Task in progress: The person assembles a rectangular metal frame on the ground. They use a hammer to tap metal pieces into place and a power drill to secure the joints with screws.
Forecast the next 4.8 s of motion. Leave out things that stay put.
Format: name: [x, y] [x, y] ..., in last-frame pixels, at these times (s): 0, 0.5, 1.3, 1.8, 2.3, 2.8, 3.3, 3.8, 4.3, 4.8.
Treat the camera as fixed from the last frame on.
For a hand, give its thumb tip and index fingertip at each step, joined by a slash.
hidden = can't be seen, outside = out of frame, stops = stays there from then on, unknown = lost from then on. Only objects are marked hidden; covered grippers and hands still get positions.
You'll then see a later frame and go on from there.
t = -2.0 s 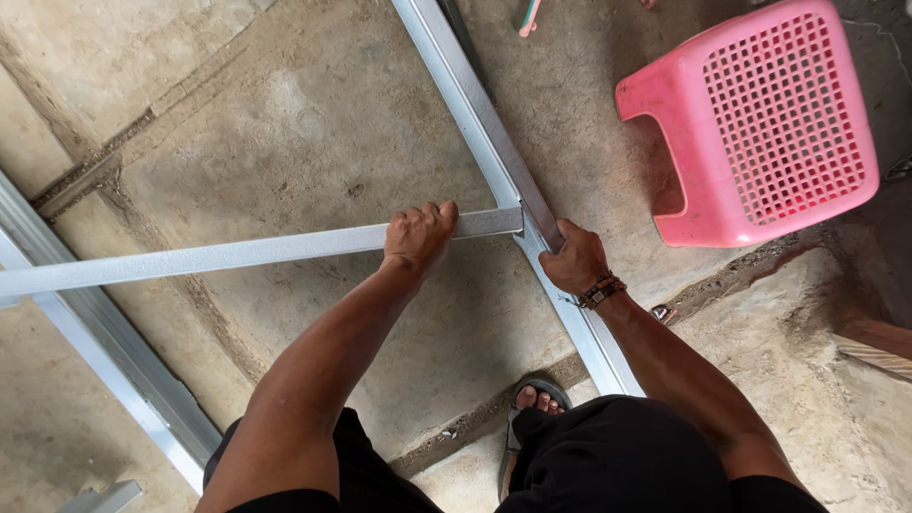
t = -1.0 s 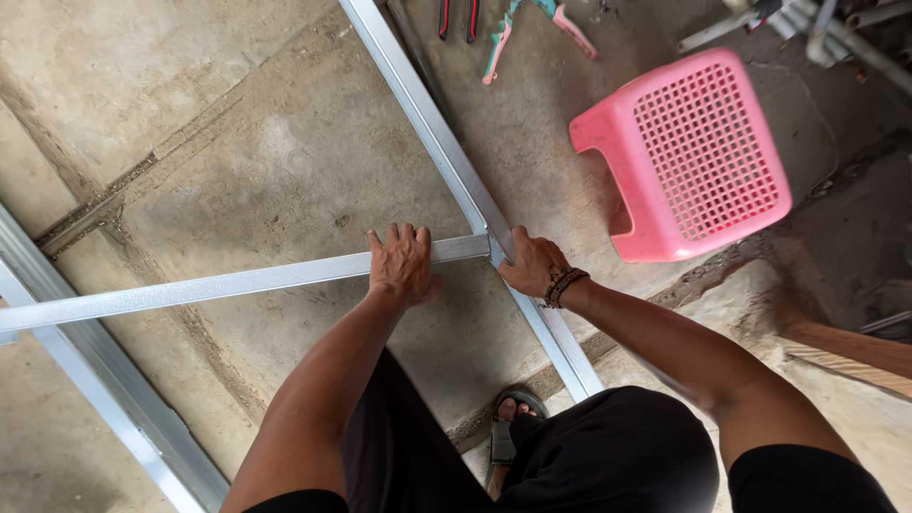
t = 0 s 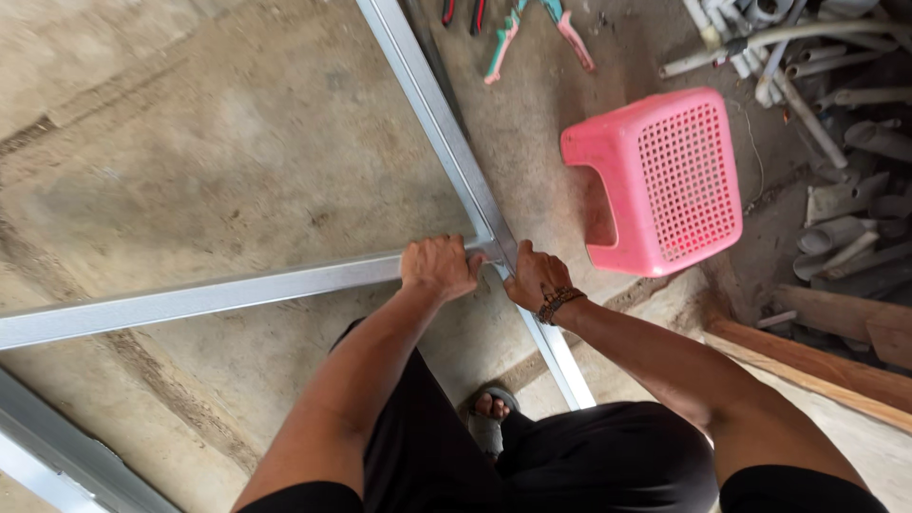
short galvanized metal crossbar: [249, 292] [239, 293] [257, 346] [274, 338] [276, 329] [307, 346] [308, 329] [288, 351] [292, 346] [299, 345]
long galvanized metal channel: [57, 456] [57, 456] [57, 456] [57, 456] outside outside outside outside outside outside
long galvanized metal channel: [479, 207] [483, 208] [463, 172] stops
left hand: [484, 260]/[455, 251] [404, 264]/[398, 248] [443, 295]/[428, 238] [154, 468]/outside outside outside outside [97, 510]/[72, 502] [111, 501]/[95, 489] [119, 499]/[112, 484]
right hand: [504, 282]/[524, 256] [505, 285]/[516, 254] [509, 295]/[535, 227] [288, 347]/[257, 291] [261, 342]/[241, 325] [282, 367]/[258, 352] [276, 361]/[260, 340] [216, 395]/[200, 374] [224, 395]/[212, 371] [224, 391]/[223, 370]

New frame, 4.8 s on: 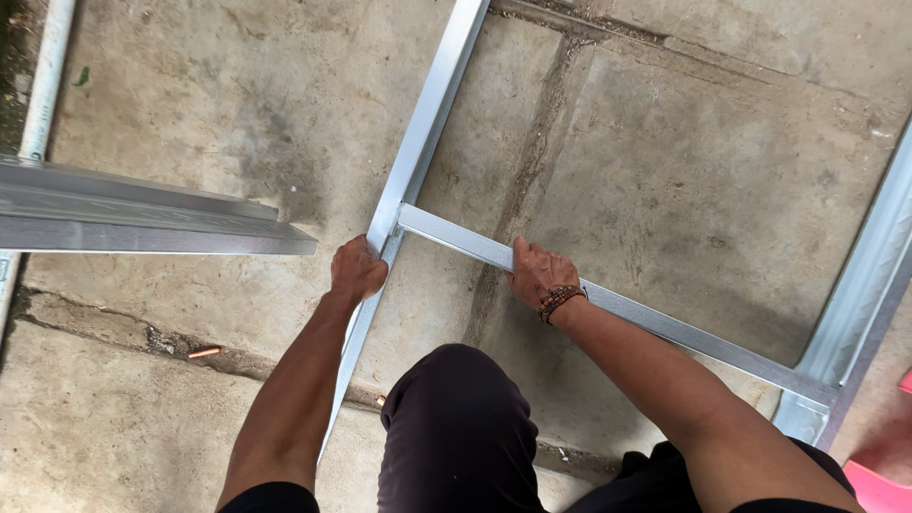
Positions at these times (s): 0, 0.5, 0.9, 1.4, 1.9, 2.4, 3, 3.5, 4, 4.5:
long galvanized metal channel: [413, 160] [412, 165] [413, 162] [417, 160] [414, 164] [419, 153] [415, 171] [418, 172] [418, 180] [417, 165]
left hand: [377, 262]/[373, 247] [379, 266]/[375, 254] [419, 251]/[376, 247] [435, 232]/[391, 246] [390, 252]/[378, 233] [391, 249]/[386, 235] [389, 256]/[388, 242] [395, 263]/[393, 252] [403, 265]/[387, 245] [438, 257]/[382, 230]
right hand: [509, 271]/[525, 259] [522, 267]/[527, 261] [524, 266]/[529, 260] [525, 265]/[531, 257] [526, 263]/[527, 255] [533, 263]/[535, 252] [511, 263]/[510, 248] [512, 267]/[513, 254] [510, 264]/[510, 257] [495, 275]/[500, 248]

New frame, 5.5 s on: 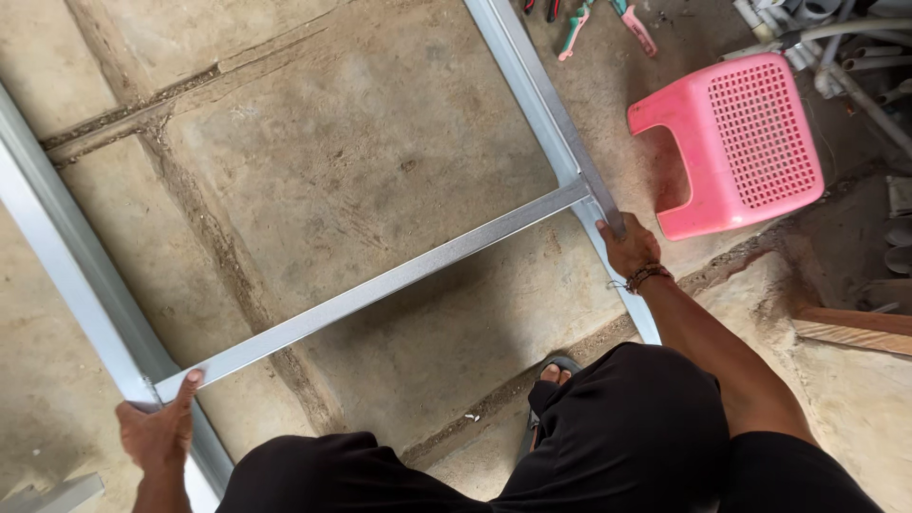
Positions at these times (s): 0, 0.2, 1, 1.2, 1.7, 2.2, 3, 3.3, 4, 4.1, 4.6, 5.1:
short galvanized metal crossbar: [388, 282] [391, 278] [396, 278] [401, 279] [401, 282] [408, 261] stops
long galvanized metal channel: [107, 316] [107, 321] [123, 329] stops
long galvanized metal channel: [563, 143] [558, 135] [553, 125] stops
hammer with dark grey handle: hidden hidden outside outside outside [556, 138] [208, 422] [205, 429] [216, 416] [217, 421] [442, 352] [645, 244]
left hand: [209, 350]/[146, 397] [217, 360]/[148, 407] [444, 268]/[423, 234] [424, 264]/[420, 251] [420, 264]/[418, 250] [313, 269]/[274, 237] [226, 364]/[179, 388] [223, 363]/[180, 388] [206, 364]/[174, 398] [205, 364]/[171, 399] [243, 352]/[145, 356] [353, 311]/[331, 295]
right hand: [594, 220]/[612, 217] [592, 208]/[611, 210] [578, 85]/[581, 108] [545, 58]/[548, 57] [549, 54]/[556, 49] [587, 191]/[591, 178] [321, 364]/[318, 340] [318, 368]/[317, 344] [314, 365]/[317, 341] [318, 366]/[317, 341] [524, 308]/[520, 289] [669, 230]/[687, 227]

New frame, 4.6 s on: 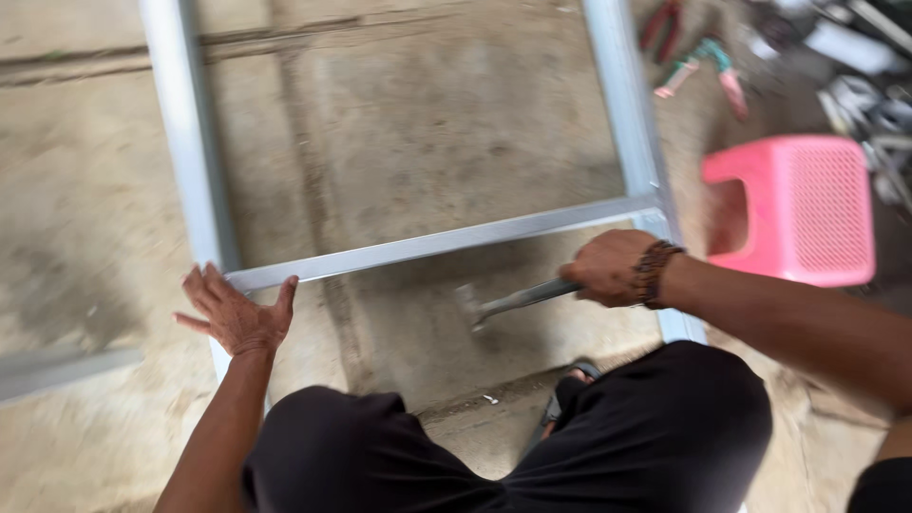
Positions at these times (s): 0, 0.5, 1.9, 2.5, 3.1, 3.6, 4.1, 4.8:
hammer with dark grey handle: [539, 294] [729, 256] [756, 256] [746, 236] [737, 186] [742, 200] [735, 274] [747, 154]
left hand: [310, 271]/[226, 248] [414, 265]/[396, 246] [627, 152]/[587, 132] [650, 147]/[634, 152] [649, 167]/[634, 173] [652, 172]/[629, 186] [590, 254]/[590, 229] [595, 253]/[590, 230]
right hand: [582, 299]/[581, 282] [730, 267]/[745, 269] [712, 286]/[700, 284] [698, 280]/[704, 291] [693, 240]/[704, 253] [727, 263]/[717, 264] [751, 337]/[734, 323] [689, 222]/[701, 238]

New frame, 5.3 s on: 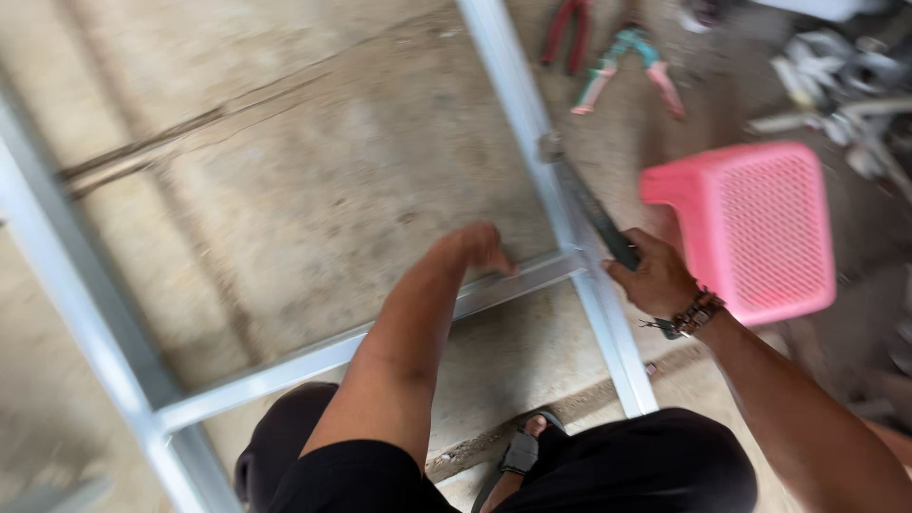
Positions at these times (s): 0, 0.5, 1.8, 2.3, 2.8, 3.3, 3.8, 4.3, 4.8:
hammer with dark grey handle: [594, 217] [589, 177] [665, 289] [652, 302] [657, 231] [486, 183] outside outside outside
left hand: [513, 270]/[492, 246] [168, 396]/[81, 453] [214, 387]/[138, 428] [207, 390]/[171, 414] [211, 385]/[123, 397] outside [50, 132]/[12, 185] outside outside
right hand: [602, 262]/[613, 255] [582, 217]/[590, 210] [664, 287]/[665, 289] [642, 299]/[643, 311] [636, 260]/[642, 248] [475, 198]/[486, 195] outside outside outside

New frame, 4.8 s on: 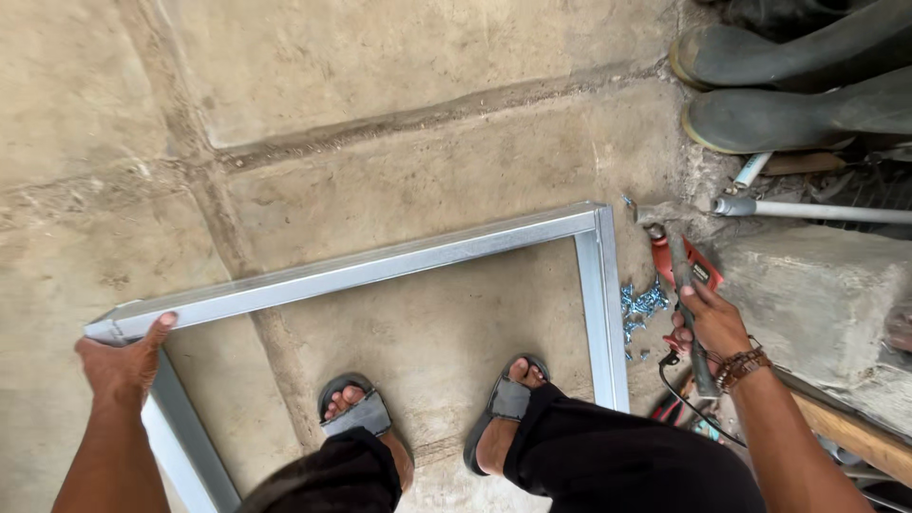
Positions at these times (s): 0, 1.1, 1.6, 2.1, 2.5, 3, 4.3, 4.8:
hammer with dark grey handle: [685, 292] [651, 281] [679, 269] [524, 282] [330, 333] [257, 330] [307, 334] [268, 325]
left hand: [190, 293]/[84, 319] [182, 293]/[85, 326] [181, 302]/[99, 315] [180, 310]/[127, 310] [191, 306]/[130, 311] [204, 304]/[146, 307] [212, 310]/[135, 306] [204, 304]/[147, 307]
right hand: [680, 291]/[672, 283] [647, 287]/[641, 277] [681, 301]/[696, 277] [552, 289]/[526, 264] [340, 318]/[319, 316] [271, 327]/[239, 316] [318, 326]/[301, 322] [281, 326]/[255, 313]

